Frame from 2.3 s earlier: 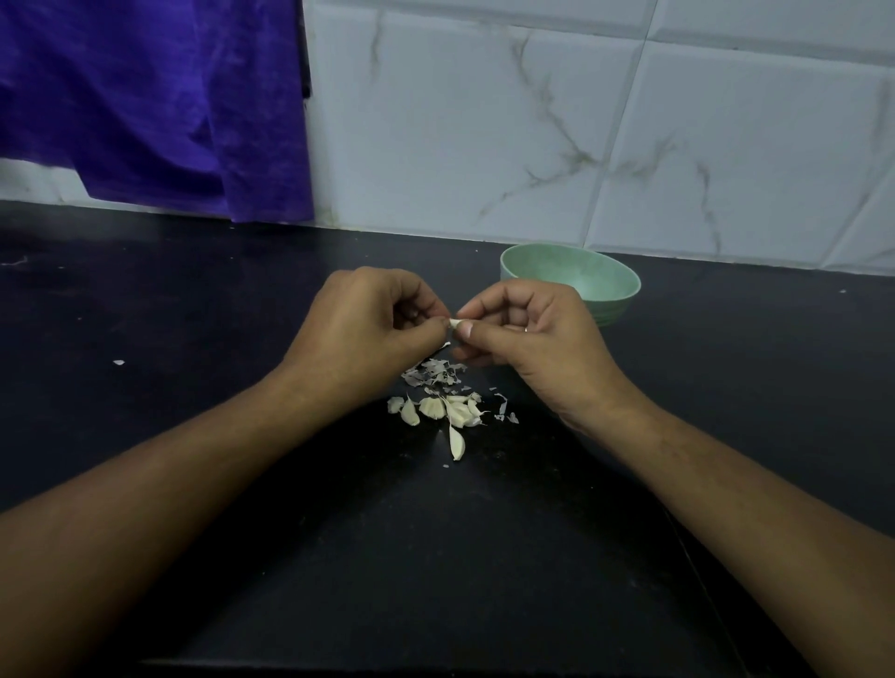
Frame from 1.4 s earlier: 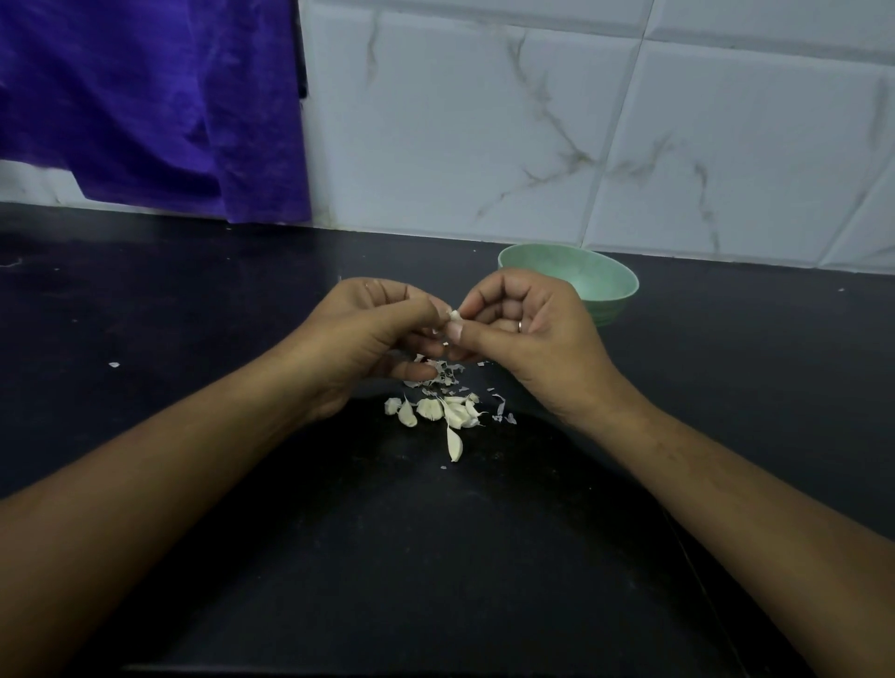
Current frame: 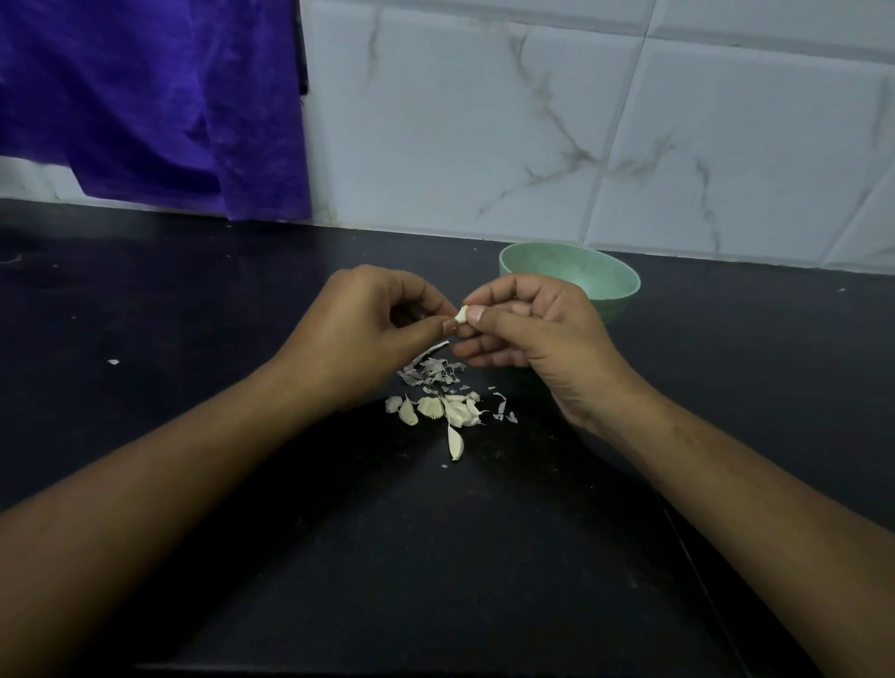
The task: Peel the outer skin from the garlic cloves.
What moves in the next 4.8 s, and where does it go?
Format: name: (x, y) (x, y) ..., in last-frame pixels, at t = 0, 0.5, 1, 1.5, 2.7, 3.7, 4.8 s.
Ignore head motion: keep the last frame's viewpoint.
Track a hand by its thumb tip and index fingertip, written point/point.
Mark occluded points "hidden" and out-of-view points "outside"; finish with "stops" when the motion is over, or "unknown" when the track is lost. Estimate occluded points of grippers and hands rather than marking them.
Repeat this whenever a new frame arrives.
left hand: (455, 320)/(453, 323) (453, 333)/(448, 342) (446, 317)/(441, 329) (448, 305)/(430, 325) (453, 313)/(448, 328) (446, 313)/(447, 323) (446, 308)/(447, 318)
right hand: (472, 317)/(470, 311) (468, 327)/(465, 325) (463, 334)/(453, 318) (464, 332)/(458, 315) (460, 326)/(469, 313) (461, 326)/(464, 313) (463, 321)/(458, 309)

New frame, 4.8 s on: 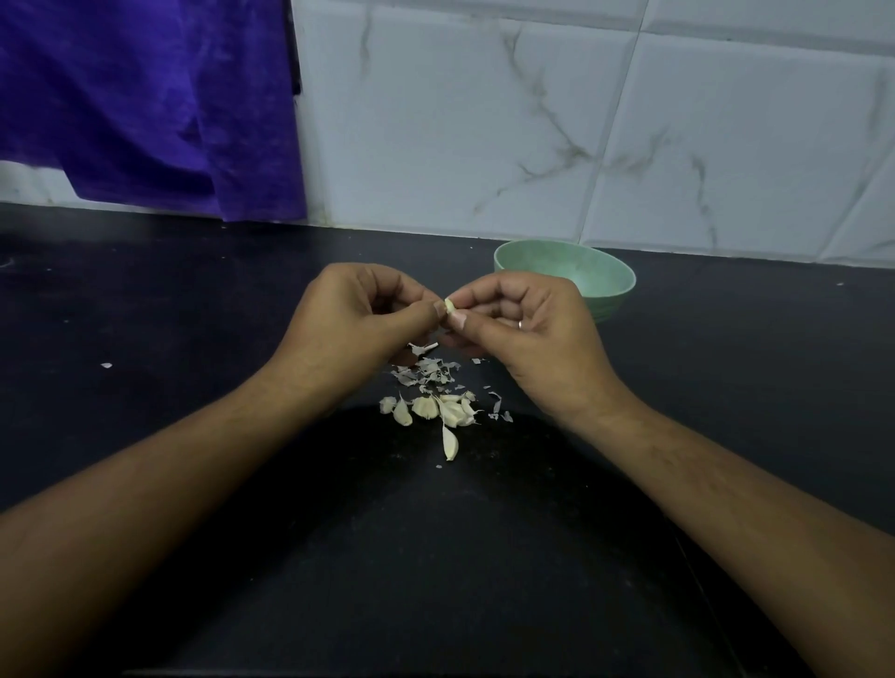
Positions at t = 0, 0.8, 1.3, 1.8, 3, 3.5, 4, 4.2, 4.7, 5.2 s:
left hand: (439, 307)/(440, 317) (414, 303)/(434, 317) (427, 310)/(442, 315) (443, 308)/(436, 309) (444, 316)/(453, 296) (445, 309)/(453, 300) (445, 309)/(456, 302) (448, 311)/(459, 305) (445, 311)/(444, 316) (443, 315)/(444, 307)
right hand: (457, 320)/(451, 308) (468, 306)/(457, 292) (461, 324)/(460, 310) (457, 330)/(457, 306) (463, 318)/(461, 305) (463, 322)/(458, 314) (460, 322)/(456, 314) (461, 321)/(457, 313) (455, 328)/(452, 323) (458, 330)/(456, 315)

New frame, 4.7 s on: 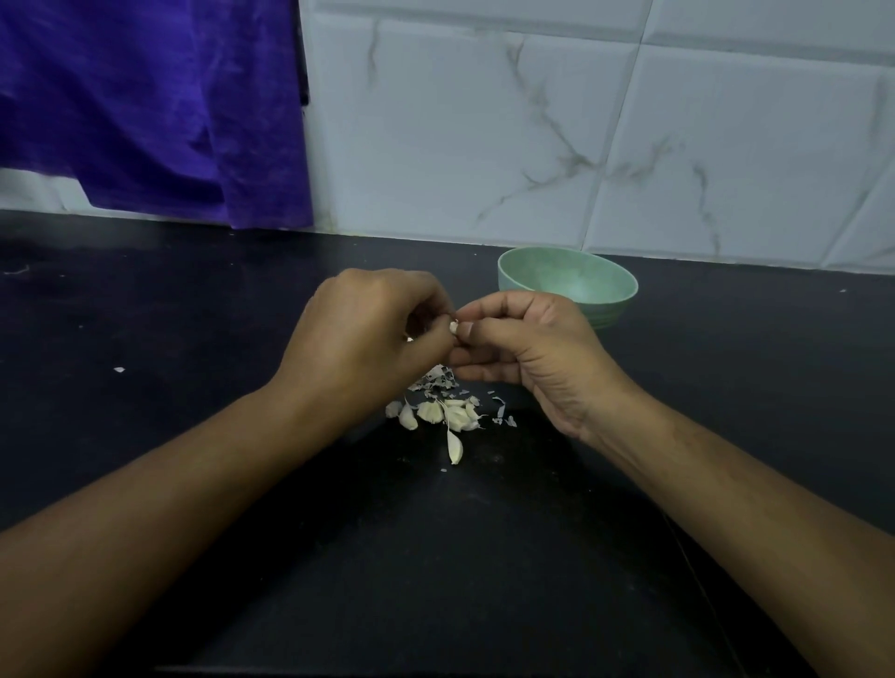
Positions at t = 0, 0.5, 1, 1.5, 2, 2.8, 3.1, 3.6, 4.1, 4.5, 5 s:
small garlic clove: (454, 327) (455, 320) (455, 328) (454, 322) (461, 316) (456, 330) (455, 321) (458, 324) (493, 278) hidden hidden
left hand: (450, 317)/(449, 322) (448, 321)/(448, 313) (452, 324)/(447, 326) (445, 320)/(444, 328) (430, 308)/(437, 318) (455, 329)/(443, 334) (442, 315)/(439, 329) (454, 326)/(449, 331) (434, 322)/(447, 318) (454, 326)/(435, 342) (407, 329)/(436, 340)
right hand: (460, 334)/(457, 329) (463, 336)/(461, 321) (461, 334)/(457, 324) (459, 326)/(458, 319) (467, 321)/(468, 311) (457, 338)/(458, 332) (461, 327)/(464, 319) (467, 327)/(471, 319) (502, 281)/(498, 272) (580, 237)/(575, 238) (573, 233)/(559, 226)

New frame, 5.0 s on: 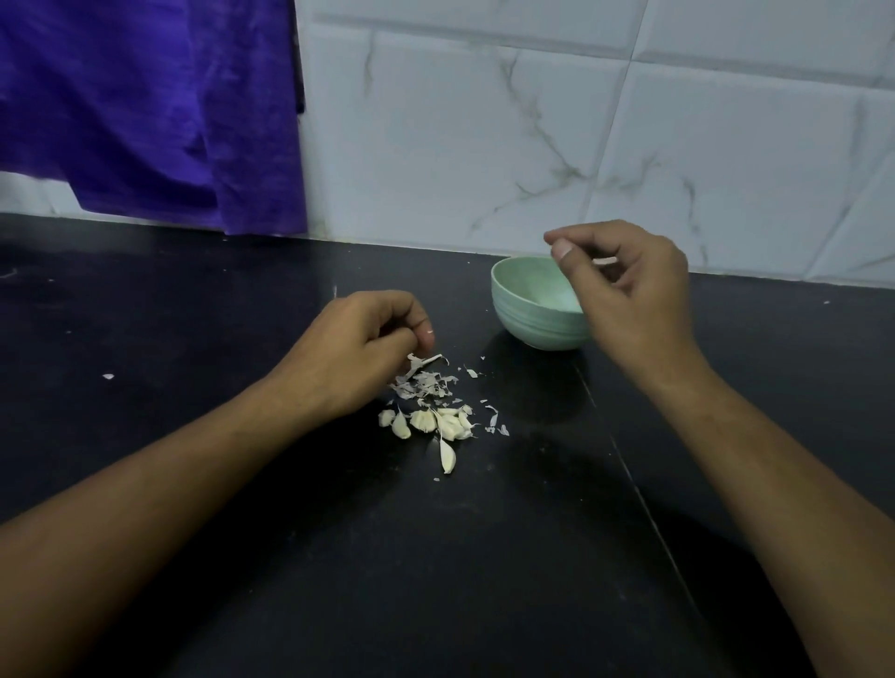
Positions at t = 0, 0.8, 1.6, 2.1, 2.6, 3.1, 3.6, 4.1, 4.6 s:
long garlic clove: (447, 456) (447, 456) (445, 420) (460, 360) (451, 337) (452, 333) (440, 332) (438, 318) (450, 311)
left hand: (400, 337)/(429, 349) (420, 329)/(441, 325) (433, 334)/(439, 338) (447, 353)/(453, 357) (442, 329)/(436, 340) (440, 333)/(440, 341) (429, 336)/(436, 343) (427, 322)/(436, 331) (441, 323)/(440, 339)
right hand: (564, 245)/(551, 238) (446, 447)/(433, 411) (442, 418)/(434, 417) (462, 342)/(460, 342) (456, 348)/(454, 335) (461, 341)/(456, 330) (452, 343)/(446, 327) (446, 325)/(440, 314) (452, 323)/(450, 312)

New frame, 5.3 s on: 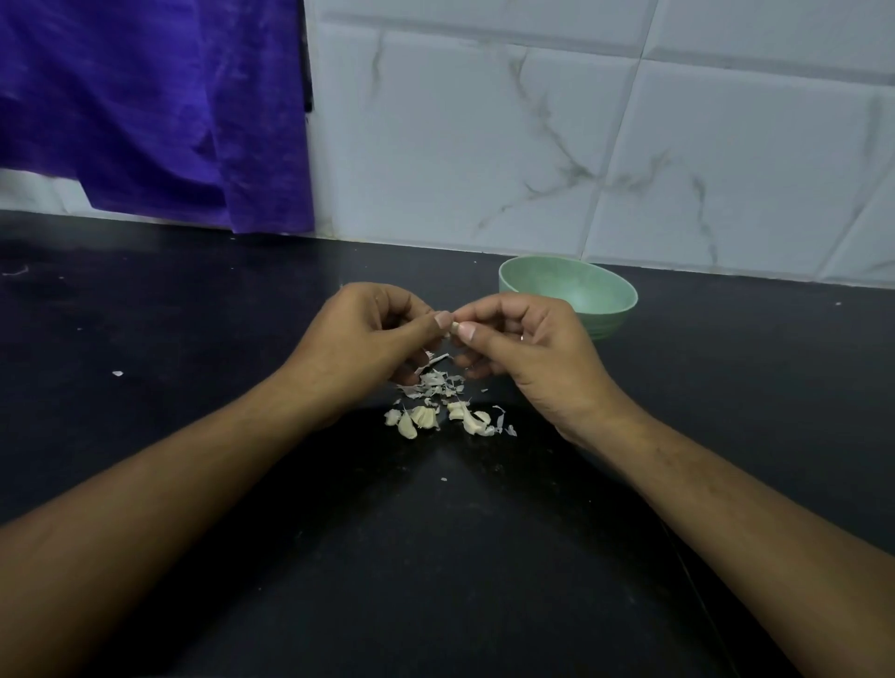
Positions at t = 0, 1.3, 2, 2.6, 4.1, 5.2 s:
long garlic clove: (454, 326) (460, 307) (457, 321) stops
left hand: (447, 315)/(437, 339) (437, 334)/(438, 352) (429, 332)/(436, 325) (443, 330)/(447, 335) (448, 322)/(449, 329) (450, 311)/(439, 332)

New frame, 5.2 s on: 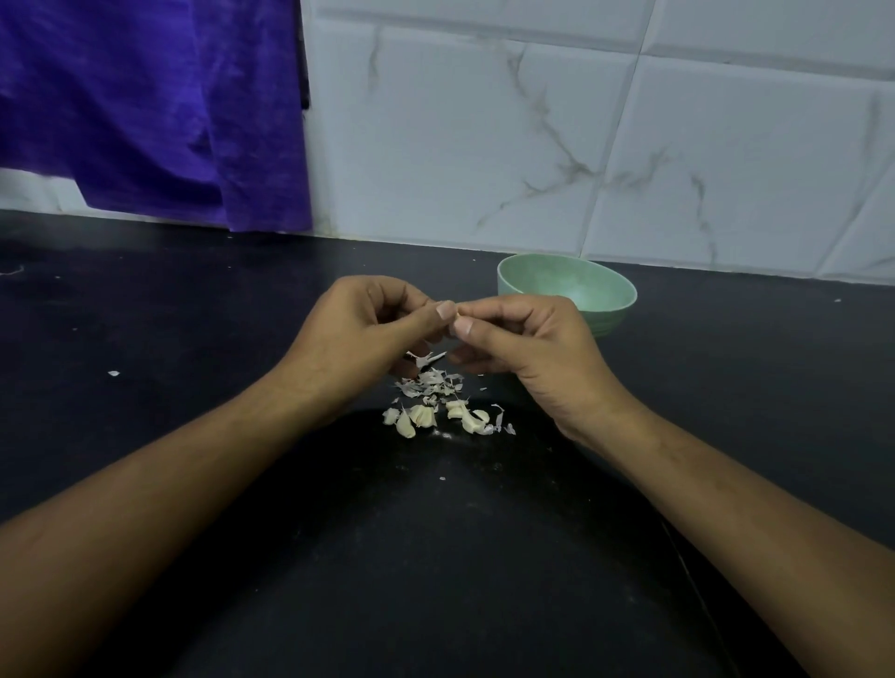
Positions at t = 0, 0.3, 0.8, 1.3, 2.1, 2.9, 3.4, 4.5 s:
left hand: (448, 309)/(438, 330) (442, 320)/(440, 335) (445, 319)/(439, 335) (447, 316)/(450, 327) (445, 319)/(442, 330) (452, 329)/(437, 331) (450, 325)/(444, 328) (447, 332)/(445, 343)

